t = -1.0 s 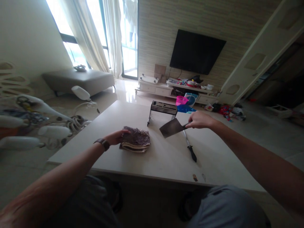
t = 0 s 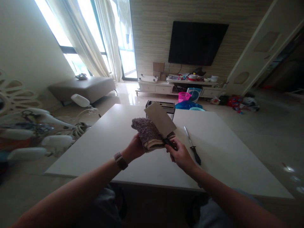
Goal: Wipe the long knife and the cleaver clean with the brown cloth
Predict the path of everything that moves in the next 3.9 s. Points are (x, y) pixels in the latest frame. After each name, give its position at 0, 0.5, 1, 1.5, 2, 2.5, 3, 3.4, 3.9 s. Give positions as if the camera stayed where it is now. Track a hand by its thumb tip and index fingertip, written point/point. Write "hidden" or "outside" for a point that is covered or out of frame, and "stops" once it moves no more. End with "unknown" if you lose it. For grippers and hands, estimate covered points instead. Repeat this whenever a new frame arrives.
folded brown cloth: (150, 134) (153, 133) (148, 129) (139, 123) (152, 131) (146, 126) (133, 126) (139, 134) (139, 140)
black-handled cleaver: (161, 121) (161, 123) (158, 123) (158, 124) (161, 120) (158, 128) (156, 134) (159, 139) (159, 146)
left hand: (148, 131)/(155, 129) (153, 127)/(161, 128) (149, 123)/(152, 122) (138, 120)/(144, 119) (154, 133)/(156, 129) (148, 125)/(148, 122) (134, 128)/(136, 122) (139, 136)/(141, 130) (138, 140)/(141, 132)
right hand: (166, 144)/(168, 146) (161, 149)/(163, 148) (158, 154)/(163, 159) (160, 151)/(164, 156) (159, 150)/(163, 155) (158, 156)/(162, 160) (167, 158)/(171, 159) (172, 161)/(177, 163) (173, 165)/(179, 165)

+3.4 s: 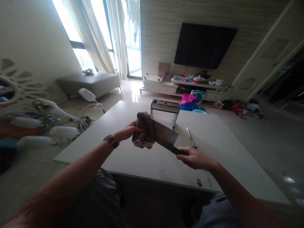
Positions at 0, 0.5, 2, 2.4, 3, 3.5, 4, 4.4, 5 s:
folded brown cloth: (144, 130) (144, 135) (139, 123) (151, 133) (146, 121) (155, 132) (146, 121) (138, 127) (144, 131)
black-handled cleaver: (163, 136) (163, 142) (170, 126) (161, 126) (162, 132) (163, 123) (160, 135) (160, 142) (161, 143)
left hand: (145, 131)/(146, 126) (144, 136)/(146, 128) (132, 123)/(139, 120) (148, 131)/(154, 130) (148, 120)/(150, 118) (155, 133)/(157, 128) (148, 121)/(148, 115) (138, 130)/(141, 122) (147, 132)/(146, 126)
right hand: (175, 157)/(179, 159) (176, 161)/(181, 162) (178, 146)/(178, 149) (169, 146)/(176, 146) (168, 149)/(171, 151) (169, 146)/(170, 148) (168, 152)/(170, 154) (174, 156)/(175, 158) (173, 155)/(174, 158)

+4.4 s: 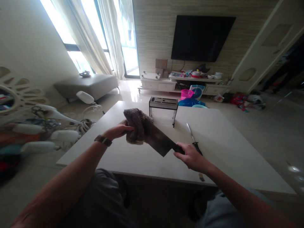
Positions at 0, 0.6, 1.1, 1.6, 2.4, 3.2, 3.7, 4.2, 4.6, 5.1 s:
folded brown cloth: (136, 126) (143, 129) (141, 134) (138, 129) (161, 153) (151, 143) (144, 130) (142, 125) (159, 132) (146, 121)
black-handled cleaver: (159, 140) (161, 141) (163, 144) (161, 143) (172, 155) (166, 150) (165, 145) (165, 136) (165, 121) (162, 132)
left hand: (137, 129)/(140, 121) (145, 131)/(145, 125) (142, 134)/(144, 127) (140, 130)/(141, 123) (151, 152)/(157, 151) (141, 143)/(149, 141) (144, 134)/(147, 126) (142, 126)/(143, 121) (158, 132)/(159, 128) (147, 119)/(148, 116)
right hand: (174, 153)/(175, 155) (173, 152)/(175, 155) (177, 154)/(178, 156) (177, 154)/(178, 156) (175, 159)/(175, 158) (181, 155)/(183, 157) (179, 152)/(181, 153) (178, 147)/(181, 148) (173, 142)/(176, 145) (170, 147)/(174, 149)

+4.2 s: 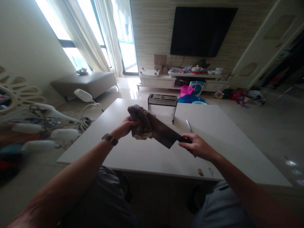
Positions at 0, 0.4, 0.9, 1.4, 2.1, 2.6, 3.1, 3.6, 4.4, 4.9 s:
folded brown cloth: (141, 122) (158, 129) (144, 118) (155, 126) (145, 120) (140, 128) (132, 121) (139, 127) (157, 128) (141, 117)
black-handled cleaver: (163, 133) (163, 117) (161, 129) (163, 117) (160, 129) (158, 142) (155, 137) (157, 139) (158, 114) (156, 131)
left hand: (141, 123)/(141, 118) (156, 128)/(158, 124) (146, 116)/(147, 113) (154, 123)/(157, 121) (148, 117)/(148, 114) (141, 130)/(143, 120) (134, 124)/(135, 117) (141, 129)/(142, 119) (158, 125)/(159, 122) (144, 114)/(145, 112)
right hand: (177, 143)/(180, 144) (172, 138)/(175, 142) (169, 143)/(173, 145) (171, 140)/(174, 142) (166, 145)/(169, 147) (169, 152)/(172, 153) (169, 149)/(171, 150) (169, 150)/(171, 151) (166, 142)/(170, 145) (163, 147)/(167, 149)

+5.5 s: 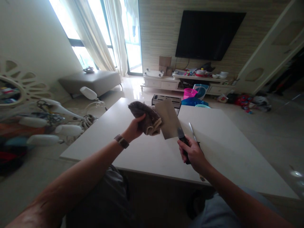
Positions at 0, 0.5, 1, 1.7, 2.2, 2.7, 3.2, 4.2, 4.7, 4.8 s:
folded brown cloth: (146, 118) (162, 131) (164, 135) (159, 133) (164, 133) (144, 118) (143, 133) (153, 126) (160, 129) (158, 128)
black-handled cleaver: (169, 120) (166, 117) (167, 116) (169, 116) (165, 115) (160, 130) (161, 147) (170, 119) (165, 120) (165, 121)
left hand: (148, 115)/(151, 114) (165, 131)/(163, 125) (167, 136)/(167, 128) (163, 135)/(161, 124) (166, 132)/(165, 125) (147, 117)/(146, 113) (144, 135)/(149, 124) (150, 127)/(153, 124) (161, 126)/(162, 123) (160, 125)/(160, 122)
right hand: (177, 140)/(181, 145) (172, 143)/(174, 145) (178, 140)/(177, 144) (183, 138)/(180, 140) (177, 142)/(177, 148) (173, 144)/(171, 148) (176, 152)/(176, 157) (179, 140)/(183, 139) (169, 152)/(171, 150) (168, 153)/(171, 153)

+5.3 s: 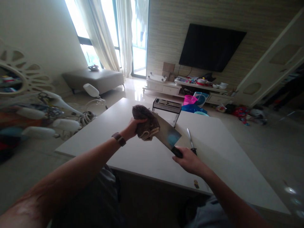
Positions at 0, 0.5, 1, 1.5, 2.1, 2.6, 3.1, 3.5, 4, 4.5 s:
folded brown cloth: (146, 123) (144, 135) (137, 126) (143, 132) (150, 127) (160, 135) (147, 120) (163, 136) (153, 130) (144, 125)
black-handled cleaver: (166, 133) (166, 144) (162, 140) (164, 141) (171, 124) (166, 124) (163, 132) (165, 124) (162, 133) (176, 125)
left hand: (148, 120)/(147, 115) (150, 138)/(152, 129) (140, 127)/(141, 120) (148, 132)/(149, 125) (152, 126)/(156, 125) (164, 132)/(162, 126) (150, 117)/(151, 115) (166, 136)/(164, 129) unknown
right hand: (173, 157)/(176, 159) (175, 164)/(173, 159) (175, 162)/(176, 161) (172, 162)/(174, 162) (172, 149)/(176, 154) (165, 152)/(166, 155) (164, 157)/(167, 160) (161, 153)/(165, 160) (163, 157)/(167, 162) (174, 148)/(178, 153)

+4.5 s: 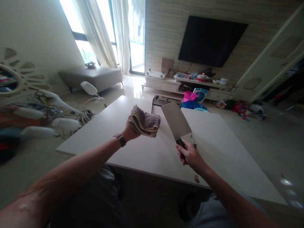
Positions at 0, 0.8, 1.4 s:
folded brown cloth: (144, 122) (173, 147) (173, 147)
black-handled cleaver: (176, 122) (185, 120) (170, 120)
left hand: (137, 113)/(147, 113) (157, 133)/(155, 133) (172, 138)/(170, 141)
right hand: (175, 145)/(179, 150) (181, 143)/(183, 147) (163, 142)/(162, 140)

